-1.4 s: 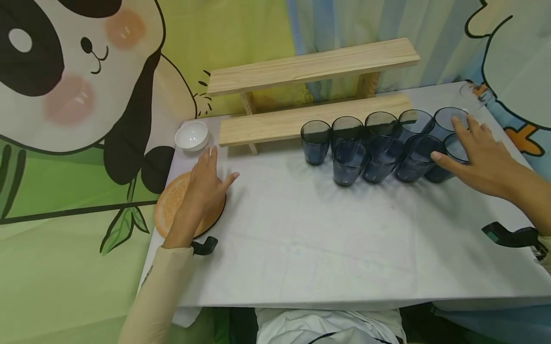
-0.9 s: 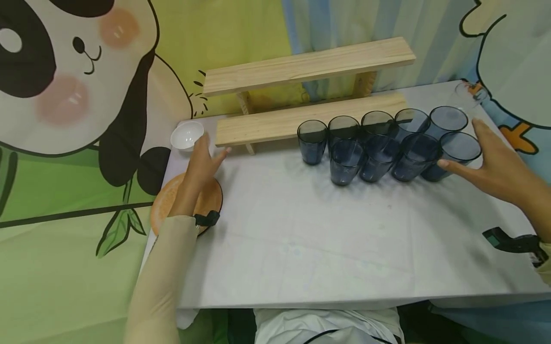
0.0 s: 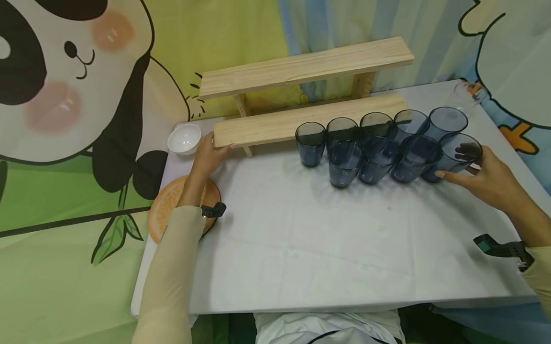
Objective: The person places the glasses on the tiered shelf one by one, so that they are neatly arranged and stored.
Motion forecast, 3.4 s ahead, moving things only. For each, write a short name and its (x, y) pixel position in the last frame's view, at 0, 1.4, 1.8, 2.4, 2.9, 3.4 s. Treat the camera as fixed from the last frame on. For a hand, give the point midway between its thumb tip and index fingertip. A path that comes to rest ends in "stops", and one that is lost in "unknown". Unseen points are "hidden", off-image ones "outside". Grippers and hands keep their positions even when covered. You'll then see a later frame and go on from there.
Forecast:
tall blue translucent glass: (452, 158) (457, 159) (466, 153) (489, 130) (471, 95) (415, 69)
right hand: (453, 158) (450, 165) (458, 160) (480, 132) (462, 97) (408, 74)

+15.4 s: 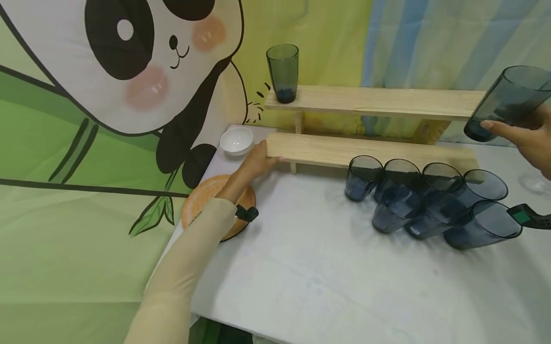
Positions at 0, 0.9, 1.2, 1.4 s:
tall blue translucent glass: hidden (414, 74) (389, 68) (372, 69)

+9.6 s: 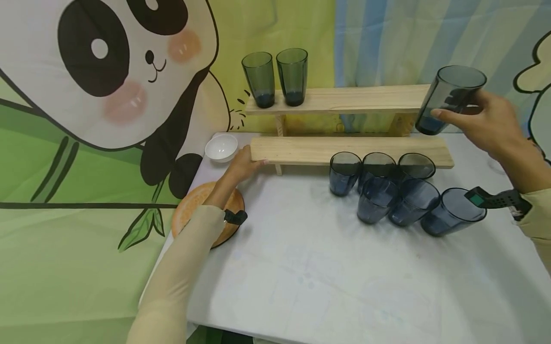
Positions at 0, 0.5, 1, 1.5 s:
tall blue translucent glass: (449, 99) (411, 87) (373, 75) hidden
right hand: (445, 106) (410, 87) (370, 77) unknown

